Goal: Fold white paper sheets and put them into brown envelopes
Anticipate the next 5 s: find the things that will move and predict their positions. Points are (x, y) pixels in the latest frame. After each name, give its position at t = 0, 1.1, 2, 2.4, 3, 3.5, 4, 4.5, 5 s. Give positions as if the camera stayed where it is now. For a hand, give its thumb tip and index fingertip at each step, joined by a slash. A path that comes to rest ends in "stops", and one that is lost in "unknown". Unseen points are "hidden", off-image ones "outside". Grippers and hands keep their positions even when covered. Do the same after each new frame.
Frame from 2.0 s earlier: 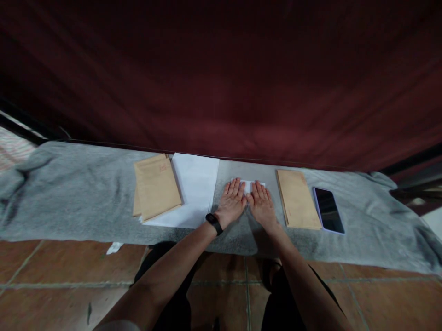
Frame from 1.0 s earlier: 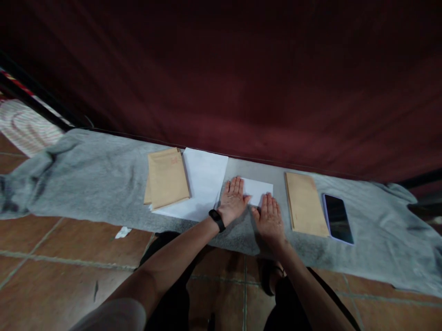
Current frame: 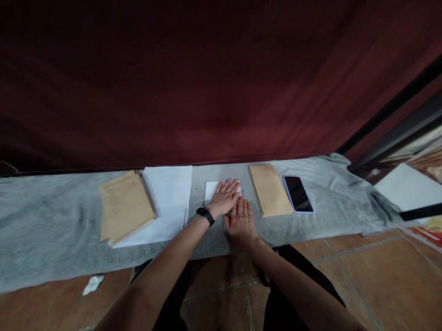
folded white paper sheet: (223, 193) (223, 192) (224, 191) (224, 185) (224, 188) (225, 192) (224, 200) (226, 202) (227, 204)
left hand: (238, 194)/(240, 185) (227, 218)/(228, 206) (214, 196)/(204, 178) (210, 188)/(209, 189) (213, 186)/(211, 183) (212, 196)/(212, 195) (208, 194)/(210, 186) (236, 212)/(234, 197) (224, 212)/(218, 196)
right hand: (226, 217)/(235, 202) (226, 203)/(223, 196) (237, 184)/(233, 181) (238, 181)/(241, 179) (231, 188)/(231, 187) (239, 187)/(240, 185) (234, 200)/(237, 204) (237, 205)/(240, 208) (242, 206)/(248, 213)

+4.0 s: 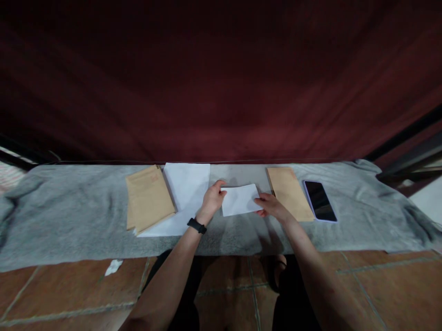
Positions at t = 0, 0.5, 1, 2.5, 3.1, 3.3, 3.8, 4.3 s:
left hand: (226, 193)/(228, 185) (254, 213)/(251, 198) (241, 212)/(236, 196) (243, 229)/(241, 207) (245, 232)/(246, 212) (246, 228)/(243, 208) (237, 211)/(234, 195) (241, 211)/(232, 193)
right hand: (252, 201)/(255, 205) (254, 206)/(258, 210) (260, 208)/(265, 216) (244, 207)/(246, 192) (252, 200)/(254, 188) (253, 197)/(255, 185) (242, 207)/(243, 194) (244, 207)/(251, 193)

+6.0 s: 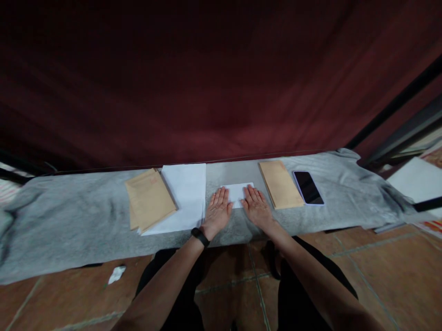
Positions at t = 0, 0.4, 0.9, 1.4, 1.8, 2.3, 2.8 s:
left hand: (231, 203)/(227, 191) (231, 204)/(227, 191) (230, 203)/(227, 191) (237, 214)/(239, 201) (237, 219)/(233, 204) (232, 201)/(233, 191) (235, 202)/(228, 188)
right hand: (243, 201)/(245, 189) (243, 201)/(247, 188) (240, 217)/(244, 204) (247, 216)/(252, 203) (249, 212)/(253, 202) (237, 198)/(234, 191) (246, 195)/(250, 185)

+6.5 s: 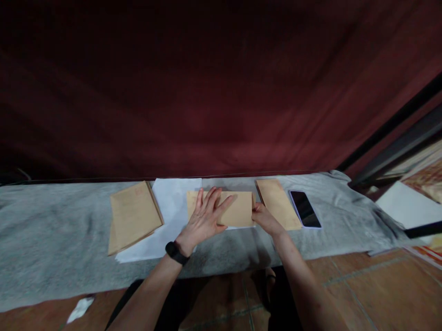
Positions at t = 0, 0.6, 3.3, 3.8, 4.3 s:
brown envelope: (220, 209) (224, 207) (231, 224) (231, 221) (219, 214)
left hand: (224, 224)/(231, 196) (224, 221)/(230, 195) (223, 235)/(237, 213) (218, 229)/(231, 208) (216, 225)/(230, 203)

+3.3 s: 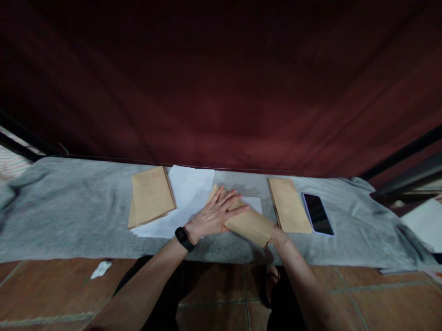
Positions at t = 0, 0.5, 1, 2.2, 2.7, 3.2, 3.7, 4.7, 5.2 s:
folded white paper sheet: (250, 204) (250, 204) (250, 204) (278, 189) (271, 191) (272, 194) (273, 195) (278, 194) (283, 195)
brown envelope: (240, 217) (241, 215) (230, 206) (214, 197) (212, 194) (215, 195) (225, 198) (229, 199) (231, 199)
left hand: (232, 227)/(248, 207) (227, 220)/(242, 202) (225, 216)/(242, 196) (216, 211)/(219, 182) (215, 209)/(217, 180) (218, 210)/(220, 180) (227, 213)/(231, 184) (232, 213)/(236, 185) (232, 214)/(238, 186)

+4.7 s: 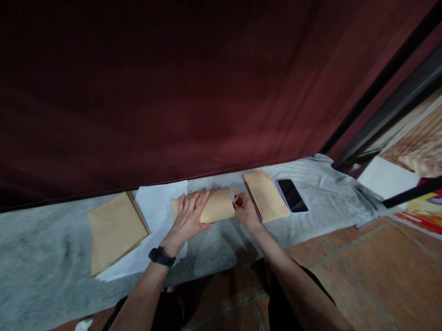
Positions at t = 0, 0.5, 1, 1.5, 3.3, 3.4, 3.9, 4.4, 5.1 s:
brown envelope: (204, 208) (206, 208) (215, 196) (213, 190) (217, 206) stops
left hand: (211, 221)/(208, 192) (211, 222)/(210, 193) (214, 215)/(206, 190) (223, 207)/(221, 206) unknown
right hand: (232, 203)/(234, 203) (229, 203)/(231, 203) (235, 199)/(236, 198) (233, 203)/(234, 198) (228, 222)/(225, 209) (228, 222)/(225, 209) (228, 219)/(224, 209) (234, 215)/(225, 217) (227, 226)/(220, 219)

